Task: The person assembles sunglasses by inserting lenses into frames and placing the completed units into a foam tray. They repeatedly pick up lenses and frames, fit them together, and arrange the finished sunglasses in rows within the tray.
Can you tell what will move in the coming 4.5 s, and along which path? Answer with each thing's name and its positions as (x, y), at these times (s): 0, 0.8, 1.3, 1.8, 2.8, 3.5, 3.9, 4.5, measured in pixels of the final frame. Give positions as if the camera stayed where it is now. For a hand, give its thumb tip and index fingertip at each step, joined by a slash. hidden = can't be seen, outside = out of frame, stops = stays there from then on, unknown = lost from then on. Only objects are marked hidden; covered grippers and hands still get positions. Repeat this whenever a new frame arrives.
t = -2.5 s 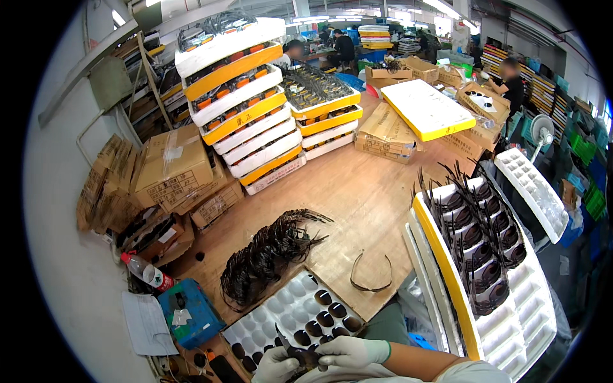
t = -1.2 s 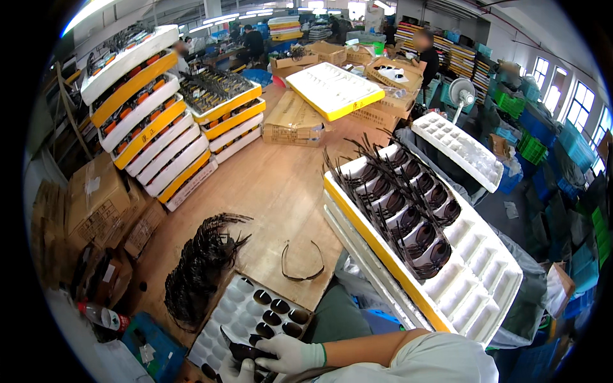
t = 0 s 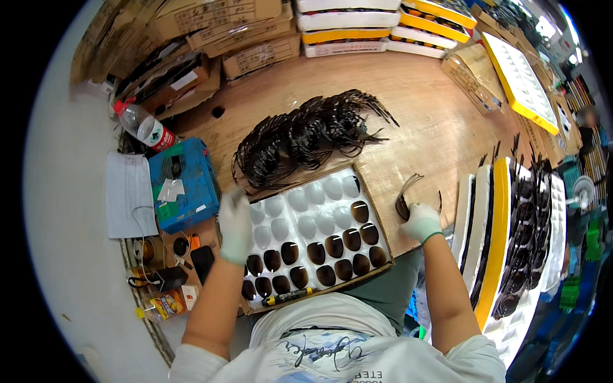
dark brown sunglasses: hidden (231, 259) (311, 286) (317, 294) (360, 276) (426, 257) (361, 281) (344, 293)
brown tinted lens: (360, 212) (360, 212) (360, 212) (360, 212) (360, 212) (363, 210) (354, 279) (345, 296)
left hand: (247, 203)/(246, 194) (236, 255)/(239, 248) (300, 299)/(306, 290) (313, 317)/(317, 304) (348, 296)/(346, 276) (365, 218)/(356, 206) (348, 282)/(348, 268) (332, 295)/(338, 291)
right hand: (408, 217)/(410, 208) (241, 261)/(240, 253) (330, 297)/(329, 269) (324, 289)/(317, 292) (356, 286)/(365, 250) (418, 271)/(436, 233) (358, 299)/(355, 285) (354, 310)/(343, 306)

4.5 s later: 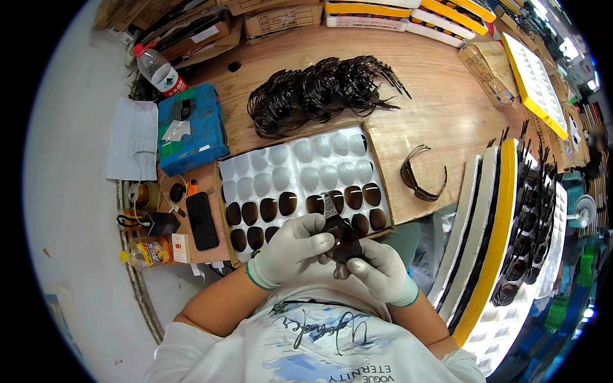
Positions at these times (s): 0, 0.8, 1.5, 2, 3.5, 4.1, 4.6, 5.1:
dark brown sunglasses: (414, 180) (414, 180) (414, 180) (414, 180) (523, 306) (515, 293) (515, 291) (526, 290)
dark brown sunglasses: (411, 184) (411, 184) (411, 184) (411, 184) (519, 308) (512, 294) (512, 292) (523, 292)
dark brown sunglasses: (342, 241) (352, 241) (352, 246) (409, 187) (516, 311) (509, 295) (510, 294) (521, 294)
brown tinted lens: (343, 242) (354, 242) (354, 249) hidden hidden hidden hidden hidden
left hand: (329, 238)/(335, 237) (340, 247)/(344, 242) (343, 260)/(349, 235) (319, 248)/(323, 226) (350, 255)/(359, 246) (372, 274)/(378, 268) (354, 268)/(361, 261) (326, 260)/(335, 254)
right hand: (350, 263)/(338, 258) (360, 257)/(356, 255) (344, 269)/(338, 236) (410, 194)/(415, 183) (514, 316)/(525, 306) (504, 302)/(513, 289) (505, 301)/(514, 282) (519, 302)/(527, 286)

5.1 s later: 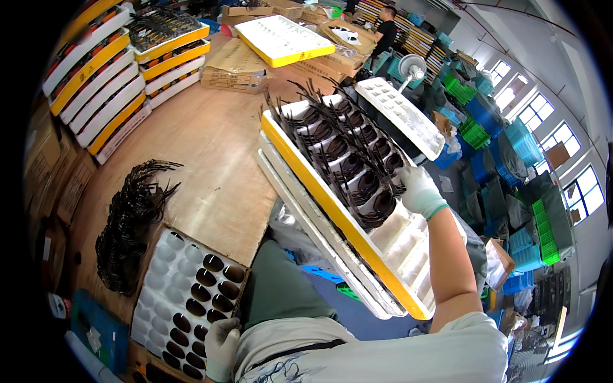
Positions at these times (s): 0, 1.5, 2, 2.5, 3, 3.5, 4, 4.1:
left hand: (234, 333)/(235, 324) (397, 324)/(395, 286) (443, 355)/(447, 328) (444, 332)/(434, 306) outside/(468, 356) outside/(343, 376) outside/(366, 344) outside/(368, 348)
right hand: (407, 191)/(399, 175) (219, 222)/(226, 197) (228, 232)/(234, 203) (229, 230)/(234, 201) (227, 232)/(232, 203) (226, 239)/(229, 204) (227, 247)/(225, 206) (231, 245)/(228, 205)

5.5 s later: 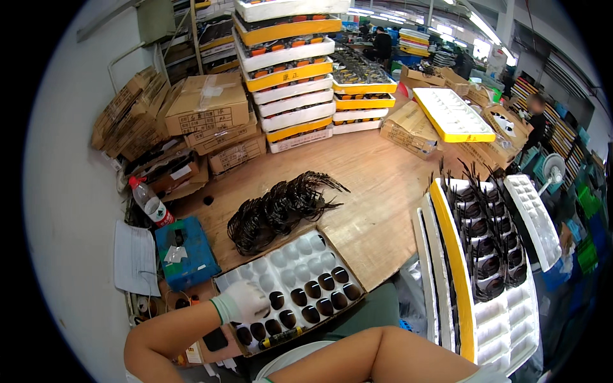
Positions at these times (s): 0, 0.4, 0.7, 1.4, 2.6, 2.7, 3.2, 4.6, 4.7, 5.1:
left hand: (263, 310)/(259, 307) (287, 316)/(287, 311) (292, 327)/(294, 322) (276, 307)/(270, 303) (237, 201)/(227, 197) (248, 219)/(238, 215) (289, 332)/(279, 332) (246, 328)/(245, 328) (228, 316)/(227, 313) (246, 266)/(243, 263)

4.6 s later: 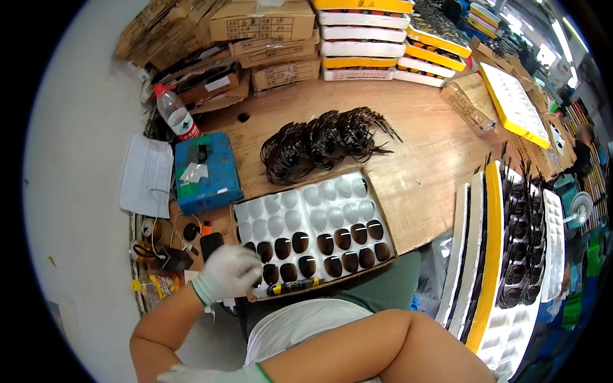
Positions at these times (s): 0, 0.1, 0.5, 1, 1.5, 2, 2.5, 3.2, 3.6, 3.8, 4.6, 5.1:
dark brown sunglasses frame: hidden hidden hidden hidden hidden hidden hidden hidden (246, 161) (245, 176) (322, 290) (315, 286)
brown tinted lens: (300, 242) (300, 242) (300, 242) (300, 242) (300, 242) (300, 242) (301, 254) (357, 250) (362, 247) (364, 250) (322, 282) (316, 276)
left hand: (260, 274)/(258, 273) (242, 257)/(241, 254) (281, 202)/(277, 197) (296, 215)/(294, 209) (259, 276)/(261, 274) (479, 381)/(470, 361) outside (269, 167)/(252, 167) (255, 151)/(248, 156) (252, 179)/(252, 177) (313, 306)/(321, 302) (302, 300)/(307, 300)
right hand: outside outside outside outside (320, 308)/(318, 293) (301, 253)/(311, 233) (314, 256)/(316, 246) (368, 263)/(370, 257) (370, 262)/(373, 257) (371, 267)/(374, 259) (339, 280)/(330, 286) (326, 279)/(325, 295)

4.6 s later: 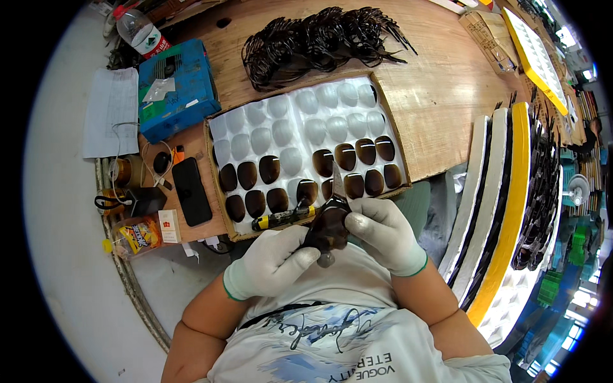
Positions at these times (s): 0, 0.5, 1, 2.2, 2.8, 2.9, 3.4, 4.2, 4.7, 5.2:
dark brown sunglasses frame: (327, 228) (316, 221) (325, 220) (391, 195) (365, 199) (356, 204) (337, 220) (339, 228) (338, 228) (333, 225)
brown tinted lens: (331, 222) (322, 211) (339, 209) hidden hidden hidden hidden hidden hidden hidden
brown tinted lens: (323, 162) (323, 162) (323, 162) (331, 180) (333, 196) (334, 200) (337, 219) (340, 228) stops
left hand: (315, 252)/(323, 243) (300, 242)/(305, 240) (330, 238)/(327, 208) (335, 190)/(329, 182) outside/(389, 369) (367, 378)/(378, 363) (316, 215)/(327, 213) (326, 217)/(320, 228) (321, 223)/(316, 235) (329, 218)/(324, 223)
right hand: (351, 215)/(337, 222) (333, 213)/(329, 235) (334, 232)/(329, 226) (389, 214)/(391, 189) (362, 220)/(363, 206) (351, 234)/(357, 221) (348, 243)/(333, 240) (355, 251)/(348, 251) (358, 247)/(345, 249) (347, 249)/(339, 232)

